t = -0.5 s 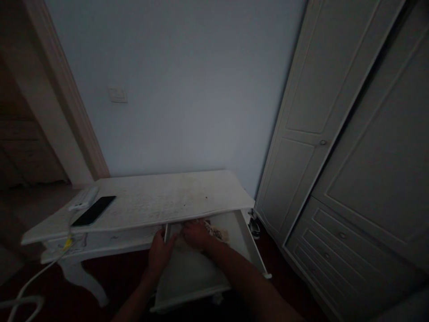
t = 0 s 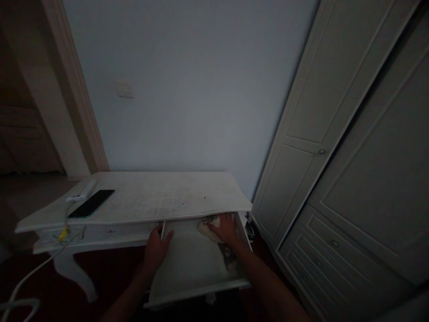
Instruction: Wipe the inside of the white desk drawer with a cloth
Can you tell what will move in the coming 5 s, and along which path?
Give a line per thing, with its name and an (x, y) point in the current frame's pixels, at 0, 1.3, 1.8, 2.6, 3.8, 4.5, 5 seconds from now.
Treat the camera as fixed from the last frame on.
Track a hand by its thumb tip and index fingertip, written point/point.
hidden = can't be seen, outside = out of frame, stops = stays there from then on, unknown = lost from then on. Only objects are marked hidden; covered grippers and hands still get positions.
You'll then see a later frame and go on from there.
patterned beige cloth: (219, 237) (198, 266) (223, 266) (202, 238) (197, 234) (197, 243) (197, 253)
left hand: (171, 228)/(164, 227) (162, 228)/(164, 230) stops
right hand: (209, 224)/(217, 209) (173, 290)/(175, 283) (226, 274)/(222, 259) (187, 226)/(191, 220) (179, 237)/(180, 221) (167, 258)/(167, 236) (167, 278)/(166, 259)

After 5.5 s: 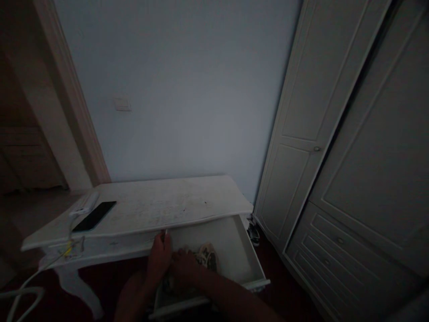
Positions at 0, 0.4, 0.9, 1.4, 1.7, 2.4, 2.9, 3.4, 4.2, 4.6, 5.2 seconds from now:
patterned beige cloth: (200, 262) (198, 264) (221, 267) (222, 242) (210, 241) (210, 270) (223, 245) (201, 251) (217, 263) (213, 265) (208, 267)
right hand: (171, 286)/(169, 268) (169, 295)/(169, 283) (213, 281)/(206, 263) (211, 234)/(215, 225) (188, 238)/(193, 225) (201, 291)/(191, 279) (212, 237)/(213, 229) (170, 264)/(173, 248) (197, 294)/(193, 288) unknown

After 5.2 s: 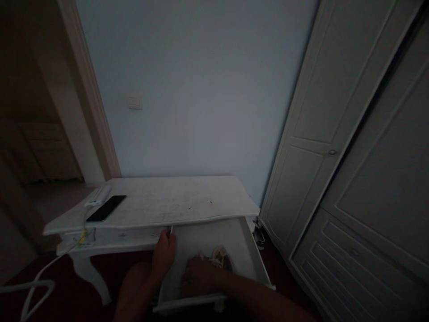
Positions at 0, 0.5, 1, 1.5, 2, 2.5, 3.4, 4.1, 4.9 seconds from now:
patterned beige cloth: (212, 267) (228, 266) (204, 264) (239, 268) (235, 244) (232, 240) (232, 232) (218, 232) (190, 235)
right hand: (184, 295)/(184, 285) (201, 287)/(201, 279) (176, 297)/(177, 287) (239, 275)/(232, 268) (228, 230)/(227, 226) (222, 224)/(224, 220) (224, 256)/(228, 231) (204, 245)/(205, 224) (182, 254)/(192, 221)

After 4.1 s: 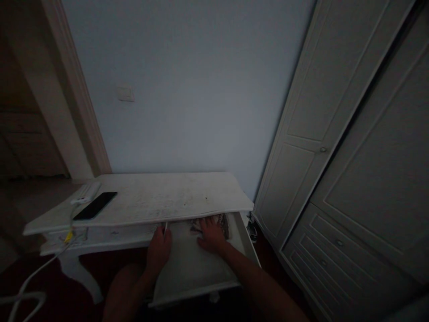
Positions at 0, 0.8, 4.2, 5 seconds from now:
patterned beige cloth: (212, 227) (184, 231) (220, 253) (198, 253)
white desk drawer: (203, 258) (207, 256) (204, 238) (206, 235)
left hand: (167, 229)/(168, 230) (166, 228)/(167, 233) (180, 263)/(187, 259) unknown
right hand: (198, 240)/(199, 219) (176, 250)/(186, 216) (231, 260)/(226, 247) (203, 263)/(199, 245)

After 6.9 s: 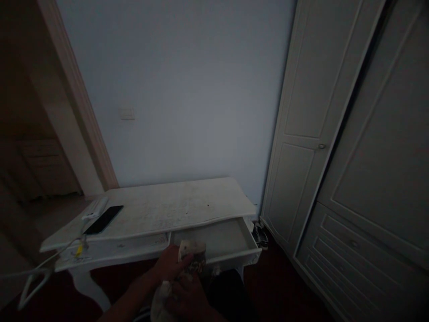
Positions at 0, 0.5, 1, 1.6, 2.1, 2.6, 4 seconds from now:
patterned beige cloth: (180, 277) (187, 283) (196, 289) (237, 259) (259, 259) (217, 268) (221, 254)
left hand: (193, 252)/(188, 261) (195, 257)/(193, 259) (196, 263)/(191, 265) (193, 272)/(190, 266) stops

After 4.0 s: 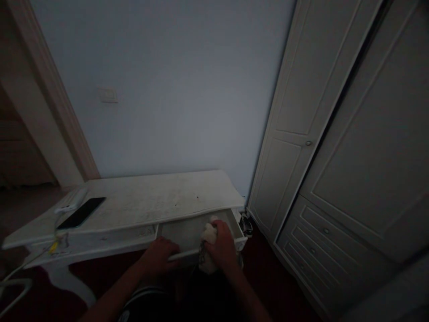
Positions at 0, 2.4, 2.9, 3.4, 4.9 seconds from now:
patterned beige cloth: (209, 245) (209, 253) hidden hidden (180, 275)
right hand: (208, 244)/(210, 227) (205, 259)/(216, 241) unknown

